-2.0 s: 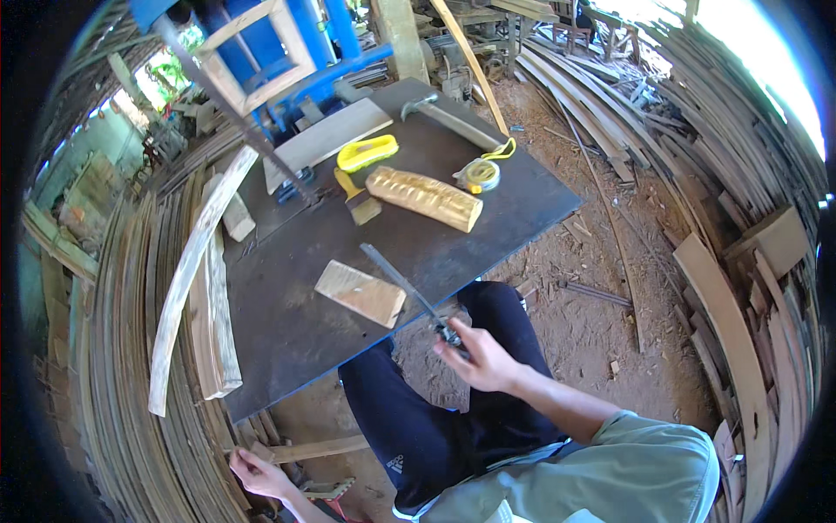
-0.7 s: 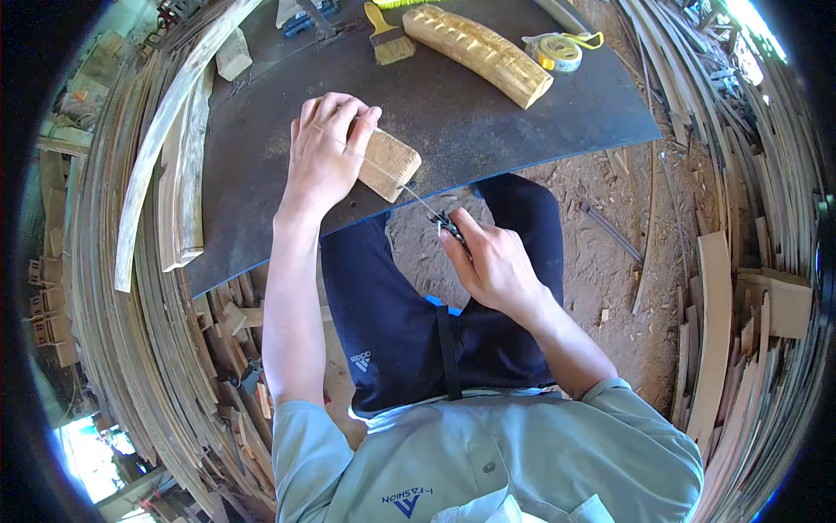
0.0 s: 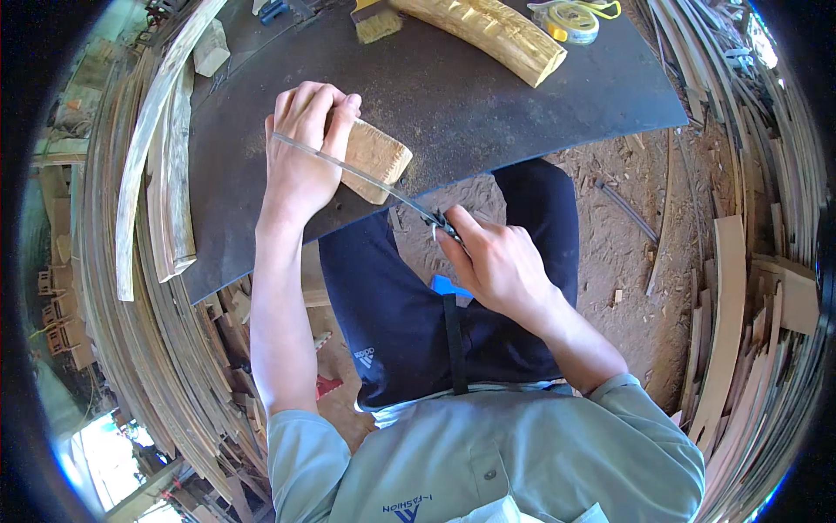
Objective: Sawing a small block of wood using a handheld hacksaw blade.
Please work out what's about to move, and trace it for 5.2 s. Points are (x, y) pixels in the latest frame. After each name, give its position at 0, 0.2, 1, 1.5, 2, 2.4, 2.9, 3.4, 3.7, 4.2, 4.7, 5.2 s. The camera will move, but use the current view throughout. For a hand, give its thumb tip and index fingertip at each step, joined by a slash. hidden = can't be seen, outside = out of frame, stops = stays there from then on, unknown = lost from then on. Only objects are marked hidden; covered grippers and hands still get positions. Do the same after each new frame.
hacksaw blade with wrapped handle: (380, 184) (381, 182) (389, 198) (387, 201) (402, 194) (386, 212) (387, 200) (422, 165) (428, 196) (380, 194) (419, 226) (432, 219)
small flat wooden block: (362, 153) (362, 148) (357, 162) (351, 160) (359, 152) (350, 167) (352, 158) (387, 143) (372, 155) (358, 157) (354, 156) (343, 156)
left hand: (354, 103)/(343, 112) (355, 97)/(343, 108) (349, 112)/(338, 115) (345, 112)/(335, 118) (346, 102)/(337, 110) (338, 120)/(333, 124) (350, 110)/(337, 116) (379, 92)/(354, 103) (365, 101)/(345, 113) (354, 99)/(334, 115) (352, 97)/(330, 111) (343, 104)/(327, 119)
right hand: (439, 239)/(457, 232) (437, 235)/(454, 226) (432, 245)/(450, 232) (435, 250)/(450, 235) (449, 243)/(467, 243) (435, 250)/(450, 238) (439, 243)/(453, 234) (464, 234)/(471, 217) (465, 252)/(473, 244) (437, 249)/(455, 244) (464, 276)/(478, 265) (465, 262)/(475, 252)

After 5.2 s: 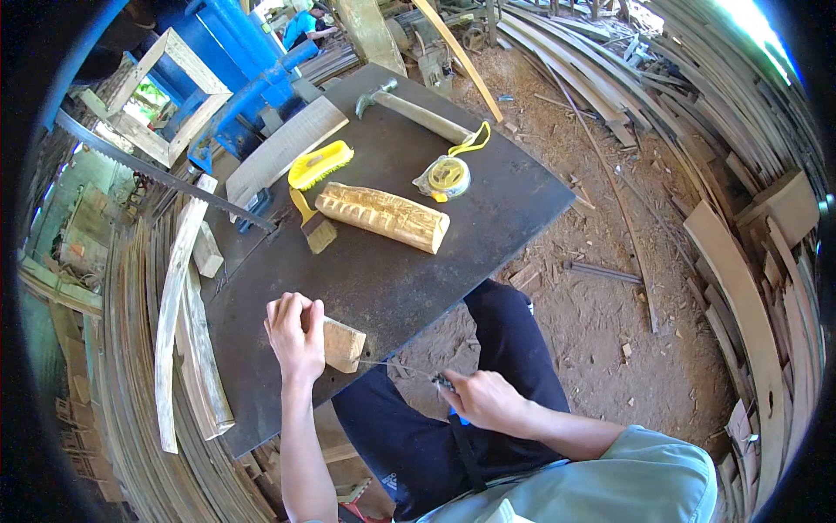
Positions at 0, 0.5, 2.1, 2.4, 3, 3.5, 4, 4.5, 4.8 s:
hacksaw blade with wrapped handle: (408, 370) (378, 379) (358, 369) (371, 372) (333, 357) (324, 361) (321, 368) (353, 378) (379, 382)
right hand: (441, 395)/(450, 384) (411, 399)/(418, 380) (410, 401)/(429, 392) (415, 405)/(426, 398) (388, 390)/(396, 379) (379, 392)/(391, 382) (378, 396)/(388, 383) (409, 403)/(417, 391) (438, 401)/(444, 393)

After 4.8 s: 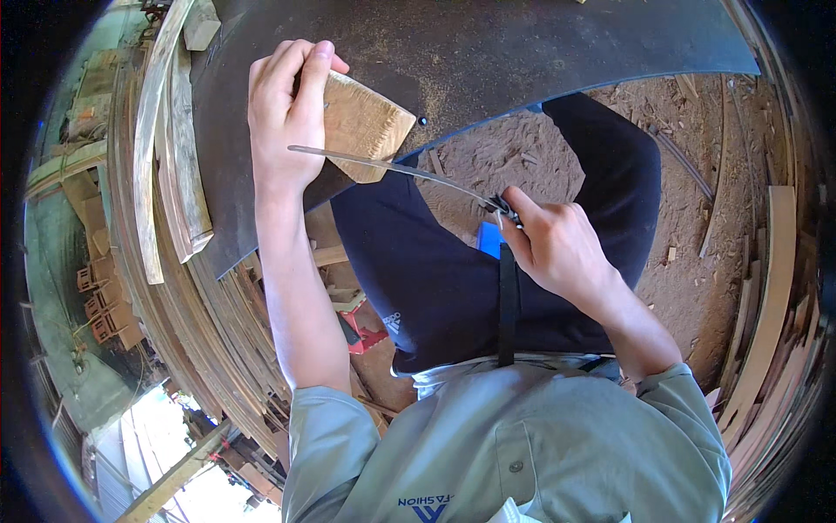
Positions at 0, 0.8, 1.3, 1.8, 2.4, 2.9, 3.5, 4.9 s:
hacksaw blade with wrapped handle: (421, 174) (317, 166) (318, 145) (308, 153) (317, 150) (573, 230) (313, 146) (398, 175)
left hand: (330, 47)/(335, 70) (331, 46)/(333, 68) (337, 47)/(333, 69) (334, 48)/(331, 68) (335, 46)/(333, 68) (335, 48)/(338, 67) outside/(302, 32) (323, 2)/(307, 20)
right hand: (501, 225)/(513, 215) (418, 216)/(442, 197) (409, 201)/(434, 182) (401, 206)/(426, 185) (411, 199)/(429, 184) (571, 244)/(584, 237) (409, 196)/(435, 187) (474, 229)/(492, 217)

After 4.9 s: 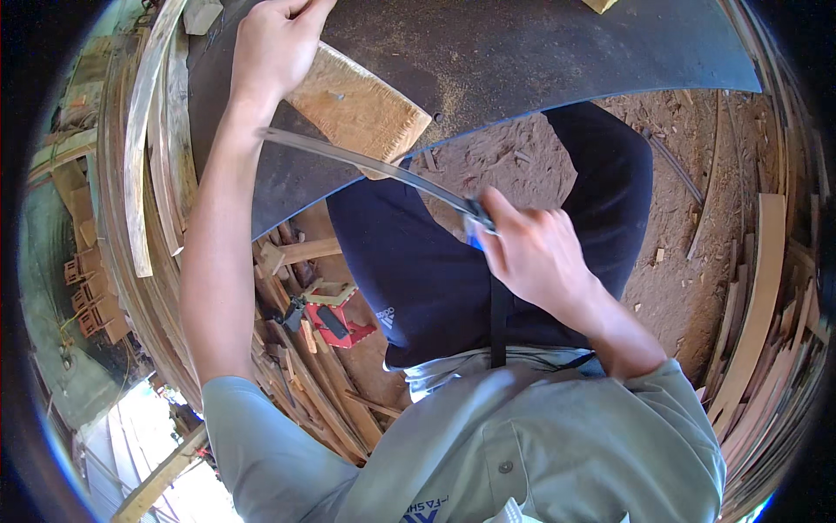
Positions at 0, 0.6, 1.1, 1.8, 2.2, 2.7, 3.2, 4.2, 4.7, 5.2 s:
hacksaw blade with wrapped handle: (398, 173) (395, 166) (318, 140) (315, 139) (313, 143) (575, 210) (326, 116) (331, 109) (333, 112) (341, 124)
small flat wooden block: (353, 109) (358, 102) (356, 105) (352, 109) (350, 104) (359, 102) (355, 82) (355, 86) (351, 85) (357, 94)
left hand: outside/(310, 11) outside/(306, 23) outside/(307, 20) outside/(306, 10) outside/(282, 35) outside/(299, 26) outside/(293, 17) outside/(291, 12) outside/(293, 14) outside/(301, 29)
right hand: (473, 228)/(492, 216) (467, 234)/(492, 227) (410, 201)/(434, 190) (408, 207)/(435, 197) (418, 208)/(443, 197) (588, 272)/(600, 270) (414, 183)/(438, 178) (417, 186)/(452, 176) (419, 182)/(453, 171) (410, 184)/(449, 175)

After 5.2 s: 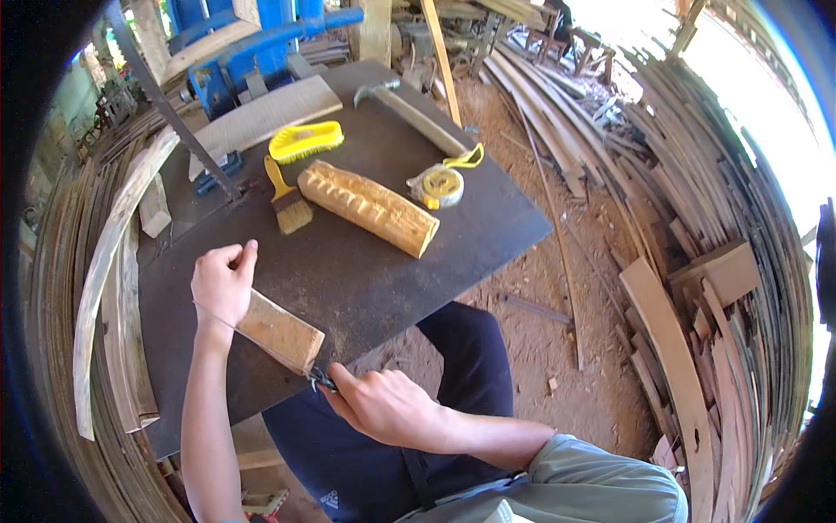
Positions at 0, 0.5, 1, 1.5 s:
hacksaw blade with wrapped handle: (274, 353) (282, 350) (365, 374) (358, 355)
small flat wooden block: (277, 329) (279, 324) (292, 309) (284, 310)
left hand: (252, 241)/(236, 270) (255, 239)/(241, 270) (259, 228)/(245, 253) (261, 236)/(252, 256)
right hand: (324, 392)/(347, 383) (328, 387)/(344, 375) (385, 400)/(398, 392) (399, 410)/(407, 394)

